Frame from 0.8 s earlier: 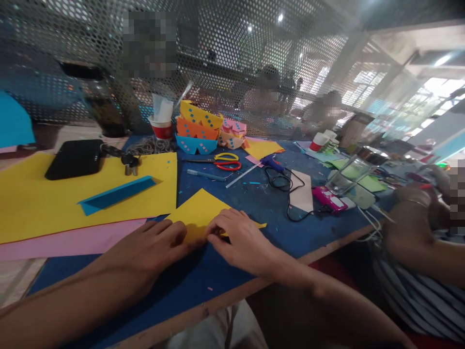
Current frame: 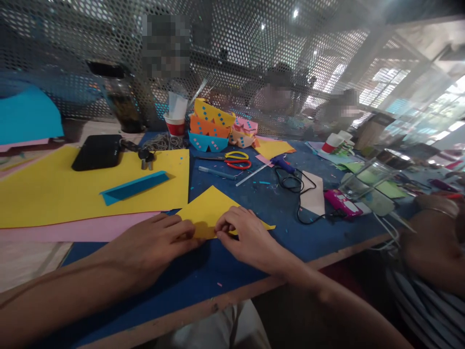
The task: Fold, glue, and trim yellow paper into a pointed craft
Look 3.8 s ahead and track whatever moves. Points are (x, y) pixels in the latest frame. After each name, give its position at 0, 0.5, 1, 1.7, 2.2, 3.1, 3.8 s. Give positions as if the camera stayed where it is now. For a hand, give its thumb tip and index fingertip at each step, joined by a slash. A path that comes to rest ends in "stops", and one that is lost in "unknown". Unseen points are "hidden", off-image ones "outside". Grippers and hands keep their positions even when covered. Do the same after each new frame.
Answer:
left hand: (176, 242)/(201, 245) (187, 235)/(187, 242) (190, 234)/(186, 235) (192, 234)/(186, 235) (195, 233)/(187, 235) (173, 237)/(174, 236) (167, 237)/(167, 237)
right hand: (219, 231)/(218, 234) (221, 231)/(218, 234) (221, 232)/(219, 235) (203, 232)/(207, 231) stops

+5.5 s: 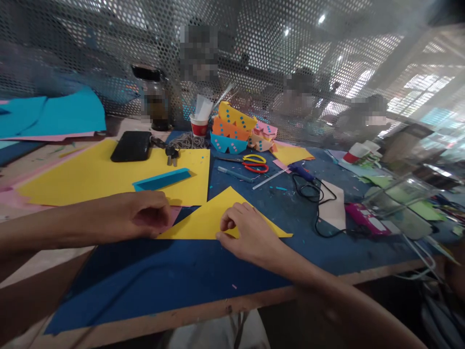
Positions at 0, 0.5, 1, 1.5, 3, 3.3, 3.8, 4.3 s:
left hand: (167, 221)/(162, 227) (183, 237)/(202, 242) (179, 238)/(203, 242) (177, 240)/(208, 240) (170, 237)/(209, 239) (170, 234)/(206, 239) (170, 234)/(206, 238) (180, 234)/(218, 237)
right hand: (221, 234)/(226, 232) (218, 234)/(223, 232) (218, 234)/(223, 231) (229, 233)/(226, 232) (276, 234)/(270, 230) (284, 234)/(273, 229) (293, 230)/(280, 226) (252, 237)/(250, 241)

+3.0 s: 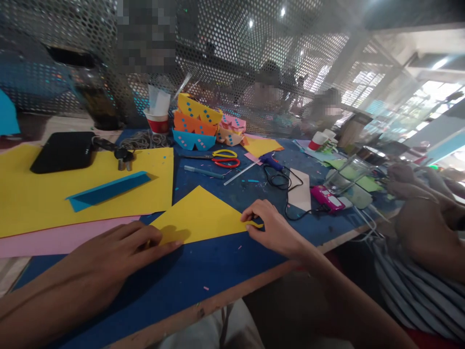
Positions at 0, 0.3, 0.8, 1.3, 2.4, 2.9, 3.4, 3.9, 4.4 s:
left hand: (131, 252)/(179, 245) (131, 249)/(176, 246) (131, 249)/(177, 245) (144, 247)/(190, 241) (134, 250)/(179, 246) (106, 248)/(157, 252) unknown
right hand: (251, 226)/(244, 224) (259, 225)/(247, 222) (266, 220)/(253, 218) (225, 234)/(224, 239) (222, 240)/(220, 239) (225, 239)/(221, 239) stops

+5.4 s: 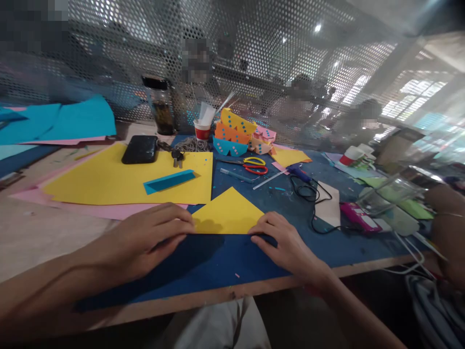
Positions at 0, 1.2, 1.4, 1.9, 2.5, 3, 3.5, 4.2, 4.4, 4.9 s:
left hand: (177, 230)/(192, 233) (207, 226)/(206, 237) (209, 229)/(208, 238) (210, 230)/(208, 240) (211, 227)/(207, 235) (208, 227)/(205, 234) (210, 227)/(202, 234) (208, 229)/(201, 234) (207, 229)/(200, 235) (202, 228)/(199, 237)
right hand: (252, 235)/(249, 237) (243, 234)/(246, 238) (242, 235)/(246, 238) (243, 235)/(246, 238) (249, 235)/(253, 240) (248, 234)/(259, 238) (256, 236)/(261, 240) (259, 235)/(267, 239) (262, 234)/(269, 238) (264, 232)/(270, 238)

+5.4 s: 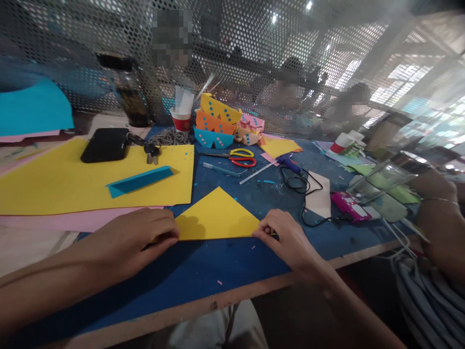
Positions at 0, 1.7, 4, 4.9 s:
right hand: (253, 229)/(260, 235) (255, 230)/(266, 235) (260, 227)/(270, 233) (261, 226)/(272, 232)

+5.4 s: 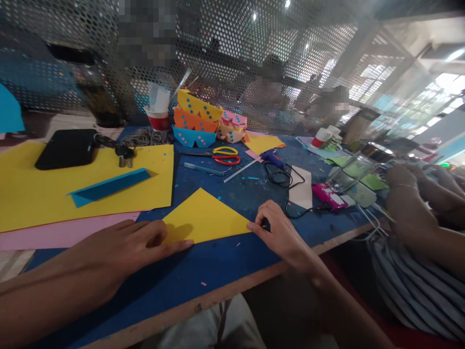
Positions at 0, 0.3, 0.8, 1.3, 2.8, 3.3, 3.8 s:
right hand: (249, 222)/(259, 227) (253, 221)/(259, 224) (255, 220)/(257, 222) (214, 231)/(213, 238) (223, 237)/(214, 234) (235, 235)/(227, 233) (245, 232)/(237, 232)

